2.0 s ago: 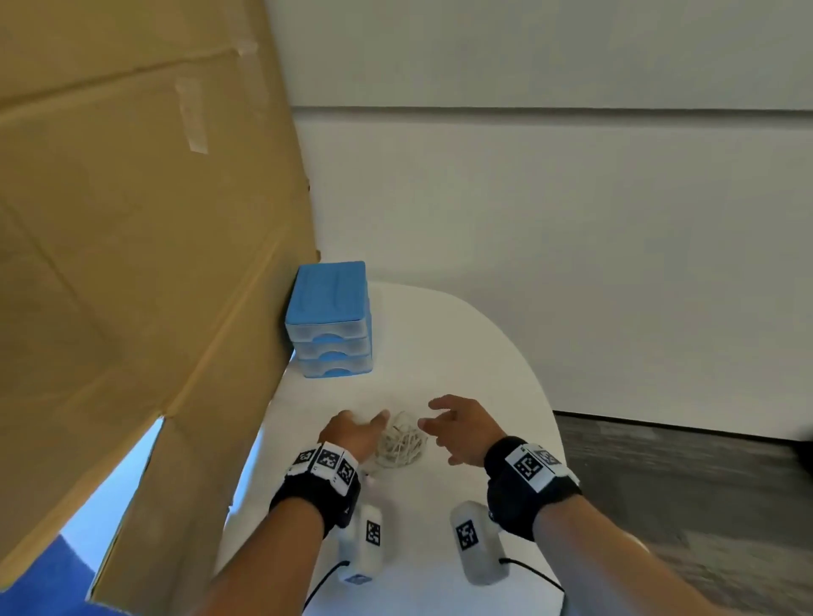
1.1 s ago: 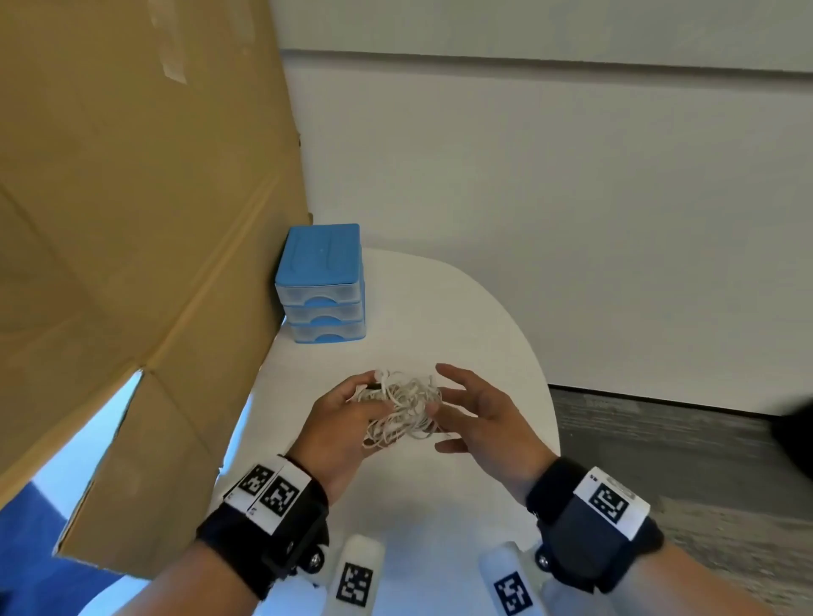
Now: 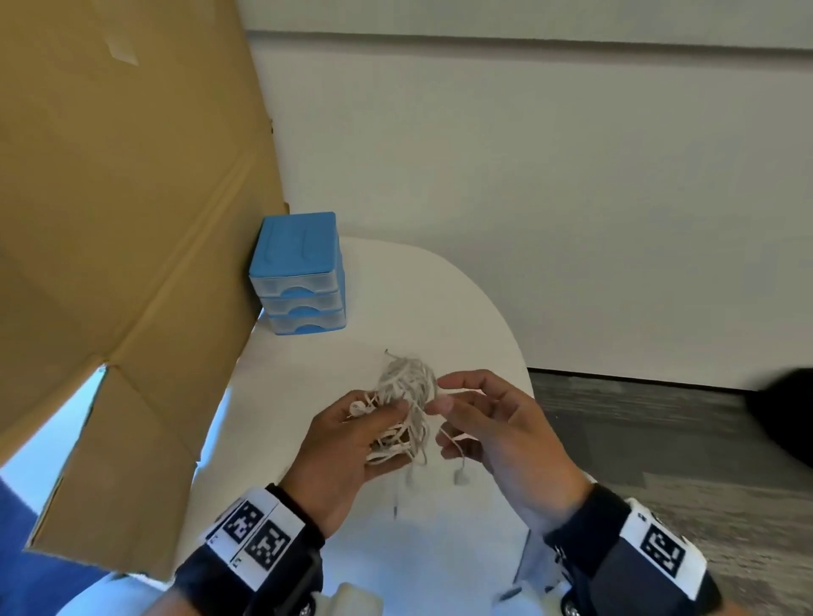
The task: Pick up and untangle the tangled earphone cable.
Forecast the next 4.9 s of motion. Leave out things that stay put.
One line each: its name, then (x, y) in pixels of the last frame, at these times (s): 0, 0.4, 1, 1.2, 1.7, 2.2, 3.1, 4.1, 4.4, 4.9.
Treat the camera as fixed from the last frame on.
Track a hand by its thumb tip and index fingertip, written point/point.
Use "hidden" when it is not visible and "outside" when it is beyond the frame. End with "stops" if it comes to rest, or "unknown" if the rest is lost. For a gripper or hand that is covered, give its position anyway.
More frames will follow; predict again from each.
tangled white earphone cable: (404, 408) (402, 421) (380, 412) (383, 409) (384, 417) (407, 451) (487, 473) (473, 451) (466, 445) (422, 426)
left hand: (407, 409)/(405, 406) (397, 417)/(404, 424) (380, 396)/(397, 397) (372, 377)/(399, 390) (388, 397)/(394, 407) (398, 418)/(419, 437) (437, 480)/(446, 423) (429, 453)/(434, 450) (423, 442)/(430, 442) (403, 443)/(407, 417)
right hand: (430, 407)/(437, 394) (426, 393)/(428, 403) (399, 402)/(386, 399) (401, 397)/(401, 397) (396, 415)/(394, 389) (443, 492)/(443, 455) (486, 465)/(468, 459) (489, 470)/(459, 438) (486, 451)/(491, 397) (428, 453)/(413, 409)

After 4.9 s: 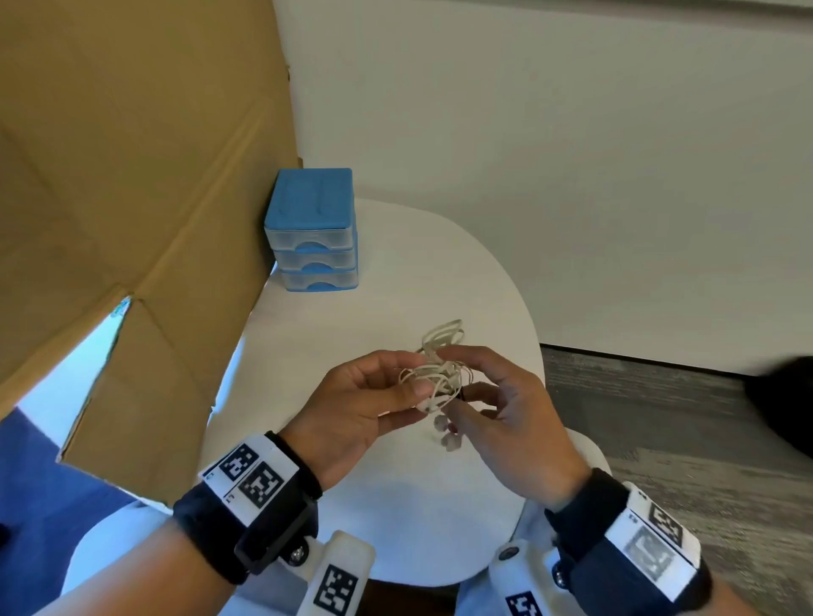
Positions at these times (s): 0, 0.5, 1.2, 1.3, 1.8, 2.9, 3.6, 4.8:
tangled white earphone cable: (442, 375) (439, 357) (424, 357) (422, 356) (422, 356) (422, 367) (407, 355) (403, 338)
left hand: (424, 388)/(427, 366) (408, 395)/(425, 354) (421, 364)/(409, 360) (408, 355)/(403, 360) (403, 350)/(408, 356) (418, 369)/(418, 368) (415, 365)/(401, 355) (383, 363)/(404, 349)
right hand: (445, 402)/(433, 358) (453, 372)/(455, 330) (456, 342)/(462, 332) (476, 323)/(472, 346) (458, 362)/(464, 327) (437, 370)/(447, 368) (421, 374)/(424, 357) (408, 362)/(401, 360)

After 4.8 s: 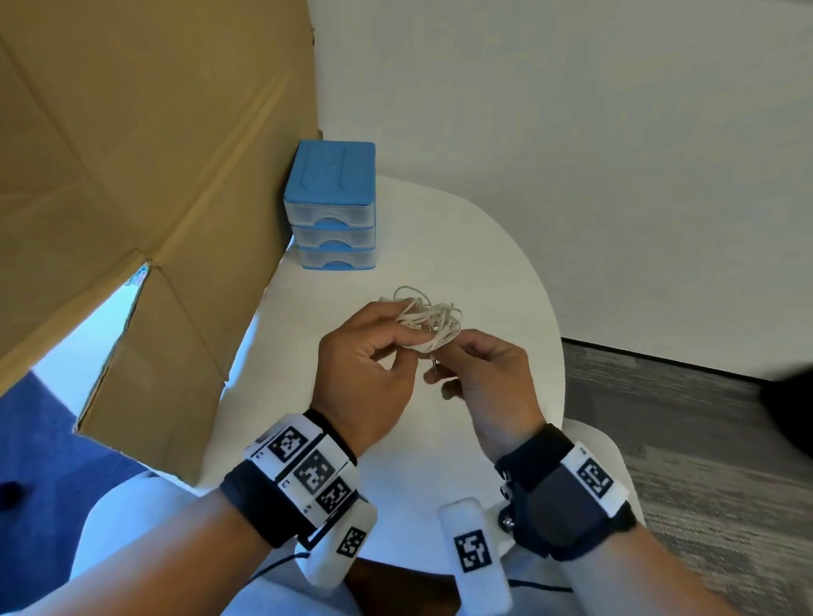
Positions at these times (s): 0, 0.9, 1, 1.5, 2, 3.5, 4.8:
tangled white earphone cable: (428, 323) (437, 342) (435, 343) (435, 350) (433, 357) (369, 332) (344, 328)
left hand: (405, 348)/(429, 334) (399, 355)/(424, 368) (397, 355)/(418, 365) (393, 353)/(415, 360) (400, 362)/(415, 360) (371, 303)/(377, 321) (330, 296)/(329, 321)
right hand: (432, 348)/(425, 345) (457, 340)/(444, 321) (465, 335)/(444, 322) (460, 319)/(459, 326) (456, 321)/(448, 332) (412, 378)/(434, 407) (369, 379)/(362, 384)

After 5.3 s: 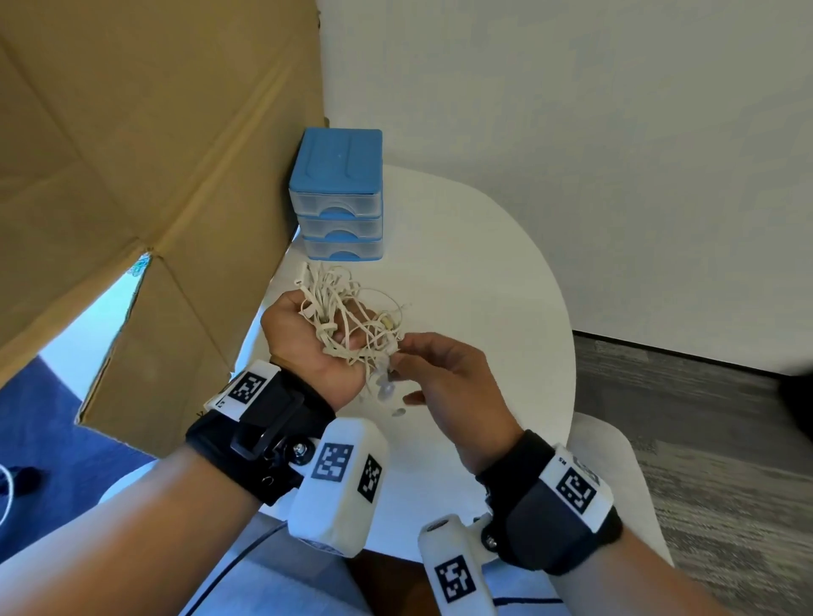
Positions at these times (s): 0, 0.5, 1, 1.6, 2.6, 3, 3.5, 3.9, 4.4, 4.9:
tangled white earphone cable: (349, 320) (378, 315) (400, 304) (394, 299) (399, 303) (404, 298) (397, 296) (390, 290) (391, 299) (387, 302)
left hand: (326, 285)/(325, 308) (321, 260)/(381, 282) (421, 314)/(420, 294) (421, 324)/(400, 278) (440, 331)/(429, 302) (445, 323)/(436, 314) (421, 302)/(413, 292) (413, 295)/(406, 284) (421, 300)/(410, 287) (415, 312)/(400, 308)
right hand: (393, 362)/(384, 353) (406, 346)/(413, 350) (432, 330)/(439, 334) (442, 330)/(441, 311) (458, 309)/(451, 315) (464, 295)/(460, 300) (458, 275)/(460, 293) (478, 251)/(474, 272) (445, 297)/(444, 312) (488, 249)/(484, 263)

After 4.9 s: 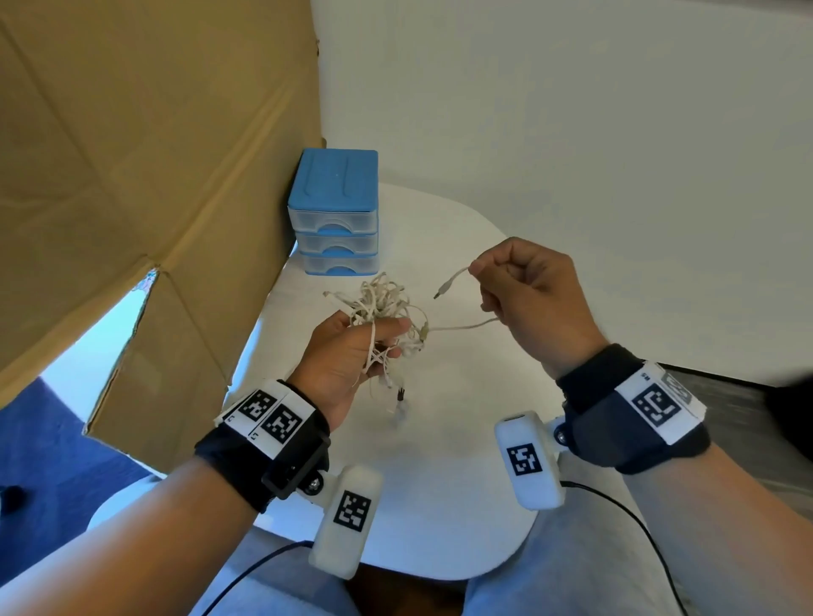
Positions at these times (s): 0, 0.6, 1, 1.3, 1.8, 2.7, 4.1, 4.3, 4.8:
tangled white earphone cable: (384, 316) (371, 322) (383, 321) (381, 326) (383, 329) (383, 306) (370, 305) (369, 303) (378, 304)
left hand: (411, 325)/(396, 322) (386, 320)/(384, 318) (412, 321)/(410, 317) (402, 309)/(408, 314) (399, 301)/(405, 314) (409, 321)/(390, 294) (369, 321)/(371, 310) (368, 320)/(372, 307) (396, 312)/(394, 305)
right hand: (480, 265)/(477, 279) (448, 331)/(448, 341) (444, 305)/(439, 313) (435, 327)/(422, 341) (444, 301)/(429, 292) (439, 305)/(435, 317) (461, 249)/(462, 294) (444, 325)/(455, 342) (468, 342)/(476, 353)

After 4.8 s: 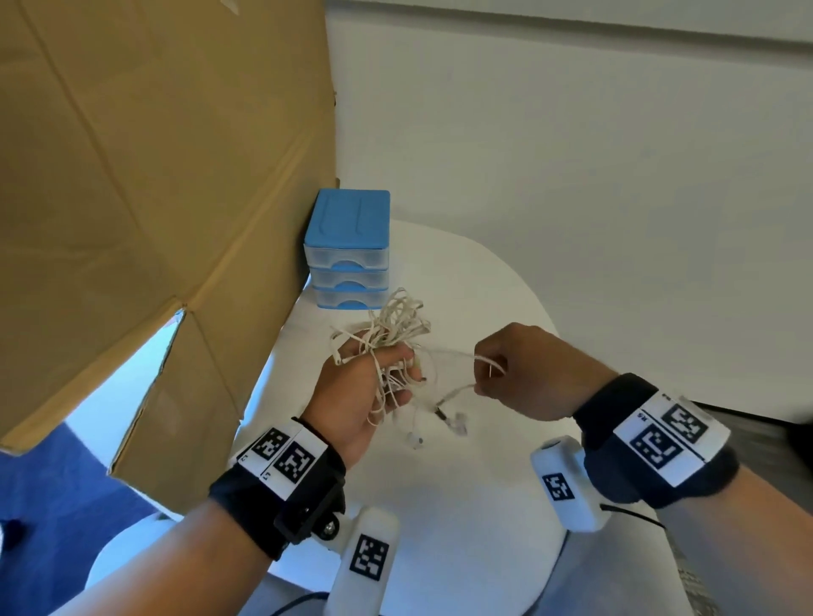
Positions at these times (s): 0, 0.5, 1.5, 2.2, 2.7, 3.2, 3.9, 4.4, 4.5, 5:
tangled white earphone cable: (391, 340) (399, 345) (402, 337) (400, 333) (401, 335) (407, 346) (402, 358) (406, 347) (405, 347) (400, 354)
left hand: (409, 349)/(407, 343) (391, 322)/(411, 319) (397, 341)/(432, 325) (406, 328)/(425, 323) (415, 333)/(418, 319) (424, 342)/(426, 341) (426, 334)/(427, 346) (412, 343)/(415, 347) (407, 346)/(412, 348) (412, 352)/(421, 356)
right hand: (480, 380)/(489, 390) (447, 334)/(459, 353) (433, 341)/(425, 345) (433, 338)/(423, 344) (431, 319)/(433, 304) (443, 333)/(426, 292) (436, 353)/(416, 336) (447, 327)/(445, 332) (442, 337)/(439, 330) (432, 360)/(413, 352)

